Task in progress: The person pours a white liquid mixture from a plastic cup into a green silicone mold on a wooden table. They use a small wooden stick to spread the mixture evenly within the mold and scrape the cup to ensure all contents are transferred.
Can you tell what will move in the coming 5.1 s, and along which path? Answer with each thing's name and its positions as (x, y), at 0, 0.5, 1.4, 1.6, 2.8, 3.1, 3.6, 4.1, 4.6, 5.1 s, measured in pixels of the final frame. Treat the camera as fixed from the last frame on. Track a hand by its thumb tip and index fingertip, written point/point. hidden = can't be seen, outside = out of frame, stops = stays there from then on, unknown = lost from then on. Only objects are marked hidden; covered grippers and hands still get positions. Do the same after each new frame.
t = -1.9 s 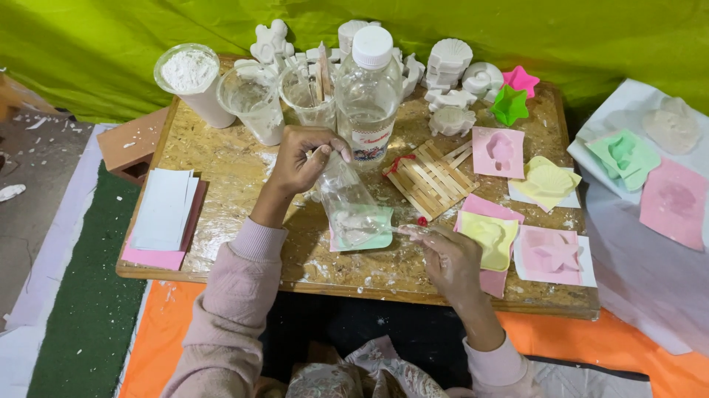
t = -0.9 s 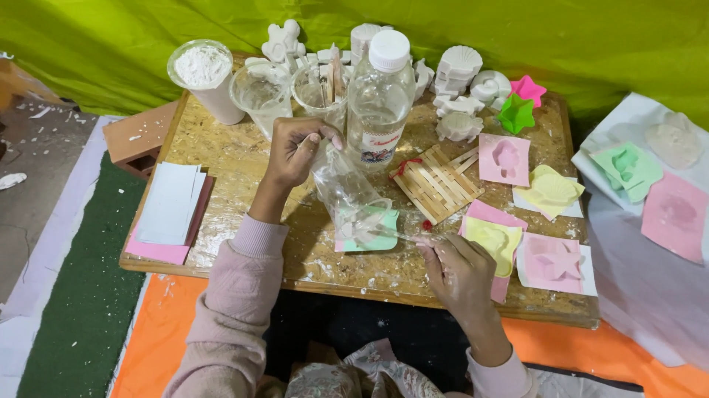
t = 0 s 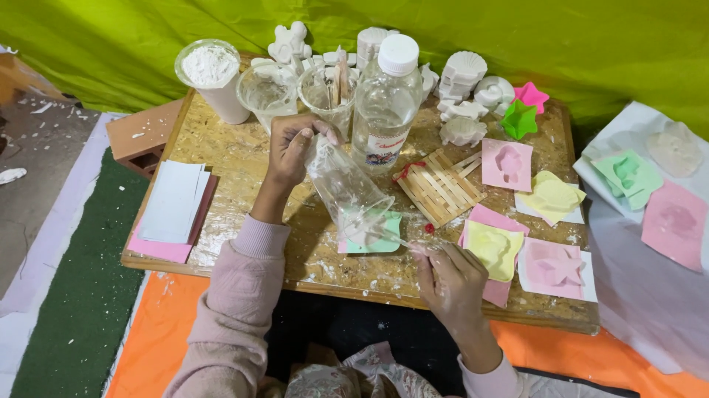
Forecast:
clear plastic mixing cup: (347, 187) (344, 184) (341, 180) (341, 180) (339, 179) (338, 180) (329, 168) (255, 125) (233, 169) (252, 177)
clear plastic spoon: (393, 238) (392, 235) (394, 226) (394, 227) (392, 230) (391, 226) (393, 233) (390, 231) (388, 232) (391, 221)
left hand: (312, 127)/(339, 140) (308, 125)/(333, 136) (305, 121)/(332, 133) (305, 122)/(332, 134) (297, 120)/(326, 132) (300, 121)/(328, 133) (271, 111)/(305, 120) (209, 144)/(263, 134) (203, 206)/(249, 163) (270, 220)/(277, 177)
right hand: (422, 250)/(416, 246) (417, 245)/(411, 239) (415, 238)/(411, 234) (413, 235)/(411, 233) (420, 243)/(415, 236) (418, 236)/(412, 231) (416, 240)/(409, 235) (411, 234)/(405, 221) (412, 237)/(410, 225) (417, 225)/(415, 209)

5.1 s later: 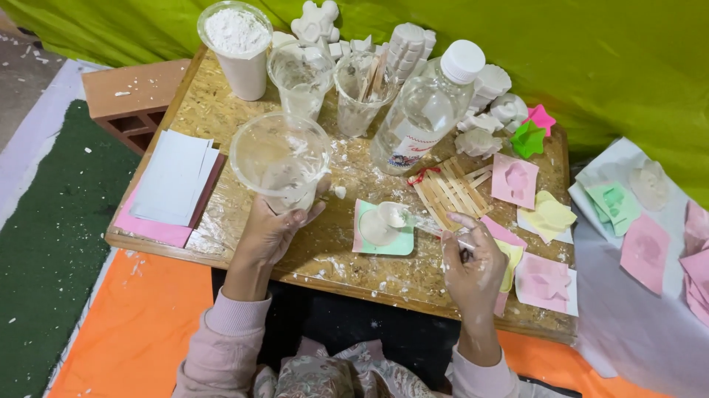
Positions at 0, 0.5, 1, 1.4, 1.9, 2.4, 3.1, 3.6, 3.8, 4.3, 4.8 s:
clear plastic mixing cup: (282, 163) (277, 163) (294, 171) (305, 178) (320, 184) (345, 200) (360, 202) (358, 196) (356, 193) (350, 190) (349, 190)
clear plastic spoon: (421, 226) (429, 235) (431, 235) (433, 231) (433, 212) (420, 225) (422, 228) (413, 233) (415, 238) (429, 238) (423, 238)
left hand: (304, 213)/(303, 165) (313, 209)/(286, 167) (322, 207)/(299, 177) (319, 214)/(304, 181) (325, 213)/(294, 174) (336, 219)/(311, 171) (335, 208)/(331, 173) (333, 184)/(337, 161) (322, 180)/(333, 159) (313, 181)/(326, 151) (300, 183)/(324, 152)
right hand: (448, 233)/(447, 217) (461, 242)/(463, 223) (460, 243)/(466, 225) (463, 240)/(468, 220) (479, 233)/(485, 213) (476, 240)/(466, 236) (472, 245)/(462, 243) (462, 246)/(451, 243) (448, 248)/(440, 245) (459, 249)/(450, 242) (451, 244)/(439, 242)

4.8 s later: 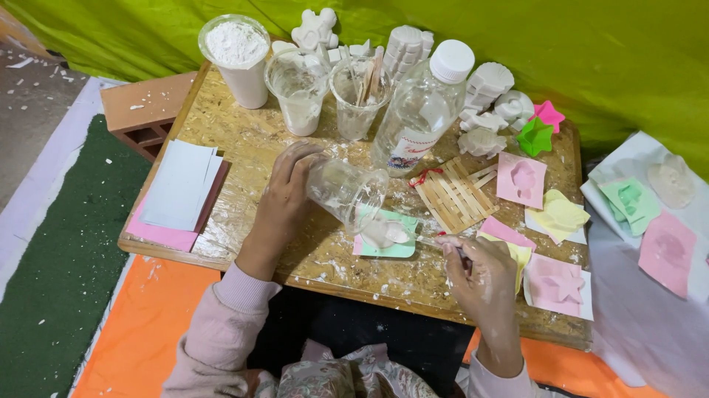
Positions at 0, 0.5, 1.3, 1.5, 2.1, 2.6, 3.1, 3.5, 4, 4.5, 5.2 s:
clear plastic mixing cup: (348, 193) (348, 195) (348, 198) (347, 198) (346, 196) (345, 195) (345, 196) (345, 197) (344, 196) (341, 175) (286, 150)
clear plastic spoon: (422, 240) (429, 239) (429, 236) (440, 235) (436, 228) (430, 233) (431, 244) (430, 235) (441, 231) (382, 187) (304, 151)
left hand: (300, 188)/(321, 156) (307, 185)/(318, 157) (314, 187)/(320, 158) (309, 185)/(318, 156) (319, 186)/(318, 165) (310, 182)/(317, 163) (309, 185)/(315, 158) (315, 189)/(317, 167) (321, 188)/(317, 163) (340, 213)/(318, 163) (314, 182)/(274, 154)
right hand: (451, 246)/(439, 243) (459, 247)/(448, 237) (456, 242)/(444, 235) (470, 240)/(462, 239) (463, 236)/(454, 226) (458, 240)/(451, 227) (459, 245)/(448, 231) (459, 239)/(451, 222) (471, 240)/(465, 223) (412, 192)/(401, 171) (431, 153)/(418, 142)

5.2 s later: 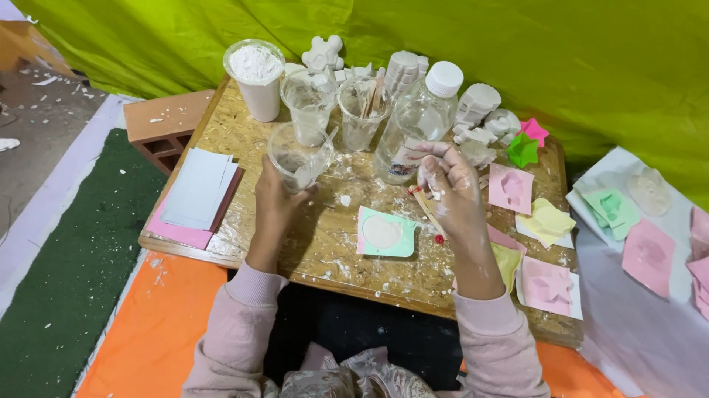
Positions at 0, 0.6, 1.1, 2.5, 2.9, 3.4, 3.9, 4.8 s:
popsicle-stick hand fan: (429, 205) (429, 205) (429, 205) (429, 205) (429, 205) (429, 205) (429, 205) (444, 204)
left hand: (321, 188)/(286, 163) (345, 234)/(342, 220) (403, 289)/(398, 242) (319, 189)/(301, 169) (311, 180)/(312, 177) (310, 179)/(303, 181) (344, 232)/(342, 226) (359, 221)/(362, 208)
right hand: (427, 158)/(416, 149) (429, 204)/(426, 188) (411, 228)/(405, 199) (416, 225)/(429, 205) (451, 226)/(463, 209) (474, 229)/(481, 213) (445, 248)/(444, 241) (470, 200)/(468, 196)

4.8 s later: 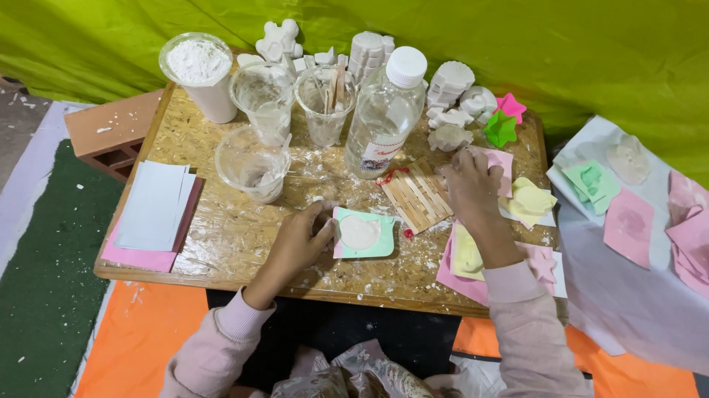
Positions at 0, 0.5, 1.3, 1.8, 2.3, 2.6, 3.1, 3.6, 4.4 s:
clear plastic mixing cup: (255, 165) (255, 165) (255, 165) (255, 165) (255, 165) (255, 165) (255, 165) (255, 165) (238, 156)
clear plastic spoon: (278, 161) (278, 161) (278, 161) (278, 161) (278, 161) (278, 161) (278, 161) (278, 161) (261, 171)
popsicle-stick hand fan: (420, 197) (428, 186) (431, 224) (449, 225) (447, 226) (414, 249) (416, 239) (408, 277) (446, 223)
left hand: (331, 225)/(334, 209) (325, 218)/(321, 212) (324, 220)/(323, 208) (338, 269)/(334, 249) (346, 275)/(350, 258) (314, 252)/(318, 230) (268, 194)/(260, 201) (267, 194)/(253, 205) (240, 173)/(226, 185)
right hand: (448, 186)/(446, 181) (465, 179)/(464, 167) (510, 232)/(515, 242) (507, 240)/(514, 248) (504, 238)/(509, 261) (481, 252)/(484, 255) (486, 243)/(481, 255) (486, 255)/(493, 257) (508, 254)/(507, 256)

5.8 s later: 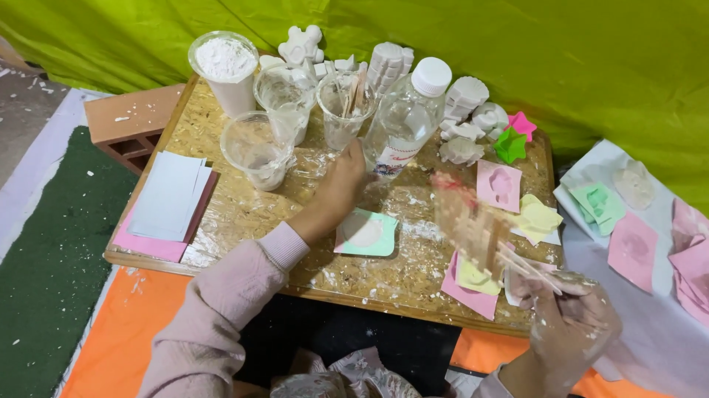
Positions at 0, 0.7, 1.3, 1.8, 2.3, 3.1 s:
mint green square mold with white plaster: (367, 233) (367, 233) (364, 219) (367, 188) (375, 194) (379, 197)
popsicle-stick hand fan: (471, 224) (475, 217) (445, 219) (442, 214) (459, 263) (453, 195)
clear bottle with white cap: (404, 122) (414, 106) stops
left hand: (370, 179)/(362, 148) (362, 151)/(359, 156) (345, 189)/(343, 202) (341, 168)/(341, 175) (353, 173)/(353, 174) (354, 177)/(361, 185)
right hand: (537, 276)/(548, 284) (551, 249)/(552, 265) (534, 228)/(553, 233) (521, 203)/(533, 205) (539, 225)/(547, 216) (521, 208)/(529, 213)

